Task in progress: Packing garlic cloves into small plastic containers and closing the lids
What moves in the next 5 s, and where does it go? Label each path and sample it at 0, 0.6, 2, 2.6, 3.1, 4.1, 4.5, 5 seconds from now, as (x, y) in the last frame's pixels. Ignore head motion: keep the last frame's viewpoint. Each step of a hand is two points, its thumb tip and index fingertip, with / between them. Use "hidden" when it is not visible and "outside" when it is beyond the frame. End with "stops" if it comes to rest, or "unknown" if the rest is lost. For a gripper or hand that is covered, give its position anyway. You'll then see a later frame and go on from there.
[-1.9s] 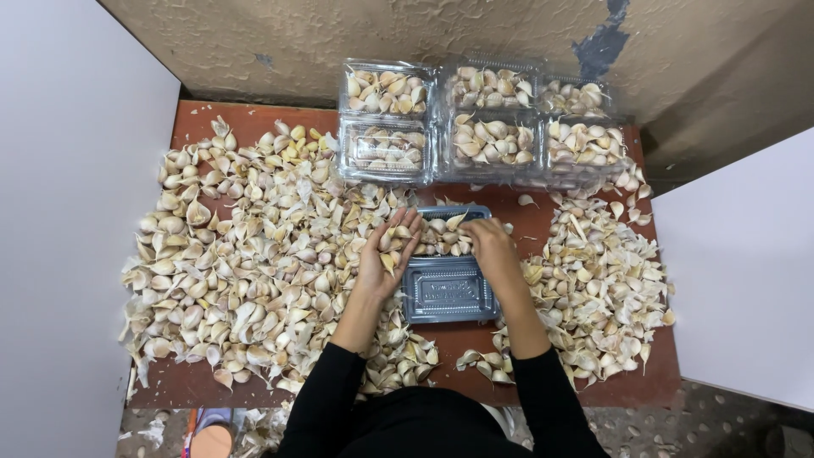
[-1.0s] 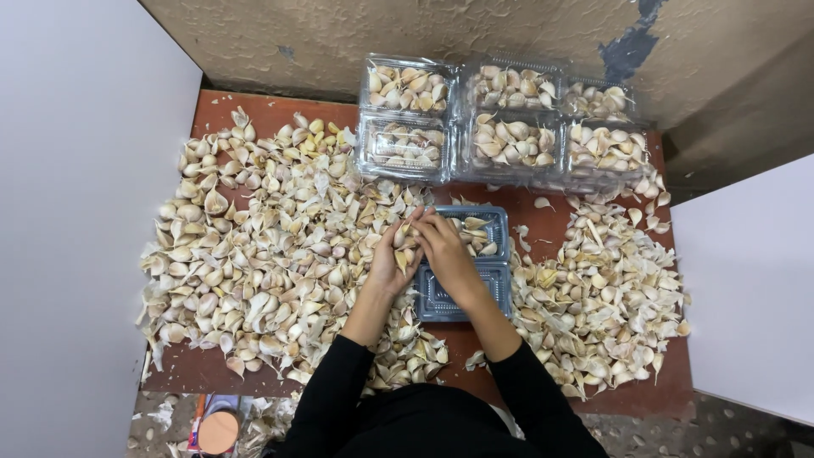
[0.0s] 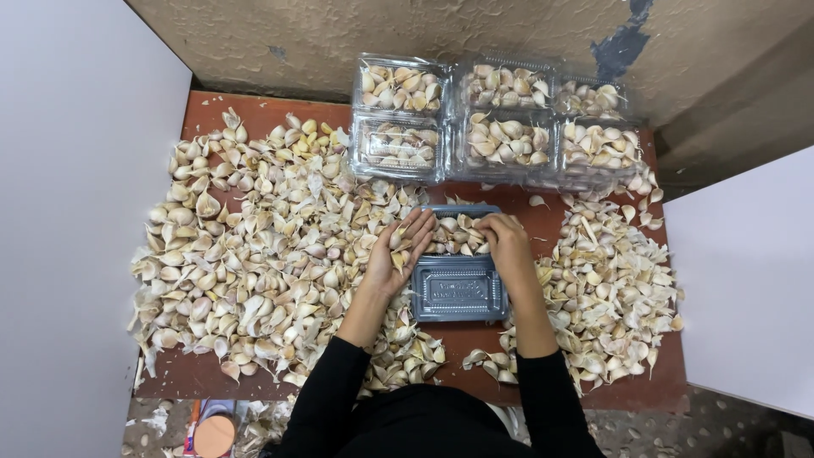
single garlic clove: (480, 226) (462, 224) hidden hidden hidden hidden hidden hidden
left hand: (396, 223)/(419, 209) (395, 222)/(417, 207) (384, 218)/(419, 208) (385, 218)/(416, 205) (380, 220)/(399, 203) (463, 248)/(458, 212) (462, 243)/(457, 199) (449, 229)/(450, 205)
right hand: (481, 232)/(476, 230) (465, 224)/(462, 217) (486, 238)/(478, 226) (449, 242)/(474, 207) (420, 259)/(419, 223) (461, 244)/(470, 211) (486, 228)/(487, 204) (497, 226)/(494, 210)

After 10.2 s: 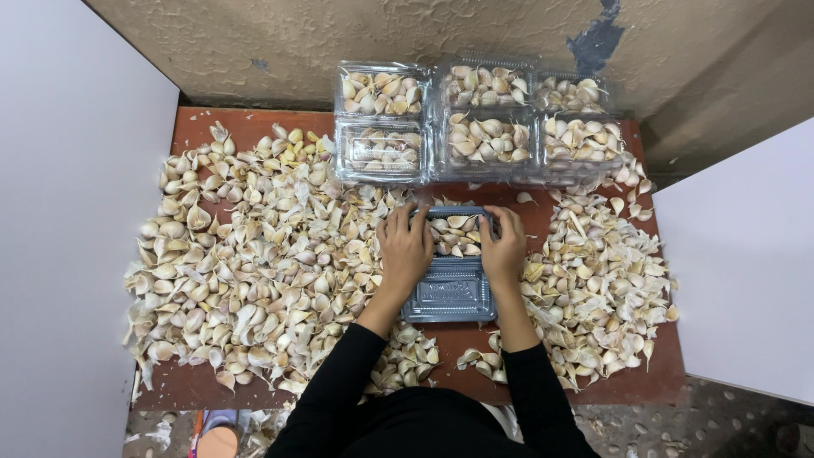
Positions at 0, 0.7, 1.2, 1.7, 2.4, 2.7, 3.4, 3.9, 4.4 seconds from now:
left hand: (425, 226)/(427, 209) (468, 216)/(471, 208) (474, 207)/(475, 206) (477, 214)/(475, 206) (475, 206)/(476, 200) (478, 204)/(477, 198) (469, 211)/(474, 209) (470, 215)/(478, 210) (476, 207)/(469, 208)
right hand: (481, 220)/(485, 210) (481, 218)/(488, 210) (482, 219)/(490, 210) (482, 219)/(491, 210) (482, 219)/(492, 209) (484, 220)/(492, 207) (495, 217)/(493, 208) (500, 220)/(493, 209) (491, 219)/(489, 208)

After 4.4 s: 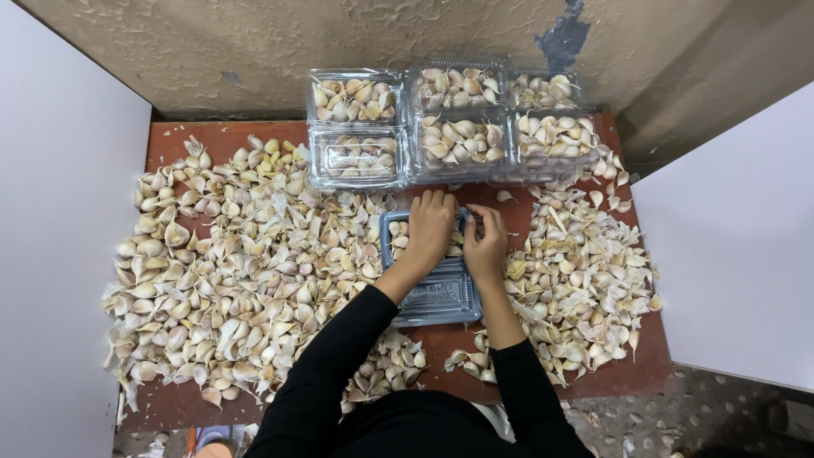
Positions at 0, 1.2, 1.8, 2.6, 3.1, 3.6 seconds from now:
clear plastic clamshell container: (429, 244) (424, 247) (423, 250) (401, 249) (371, 242) (354, 149)
left hand: (455, 207)/(449, 209) (392, 244)/(382, 245) (386, 266)/(380, 245) (374, 295)/(364, 243) (358, 241)/(327, 213) (354, 176)/(315, 169)
right hand: (471, 218)/(468, 207) (466, 226)/(462, 220) (469, 257)/(465, 237) (427, 258)/(446, 205) (426, 198)/(387, 197) (396, 193)/(400, 169)

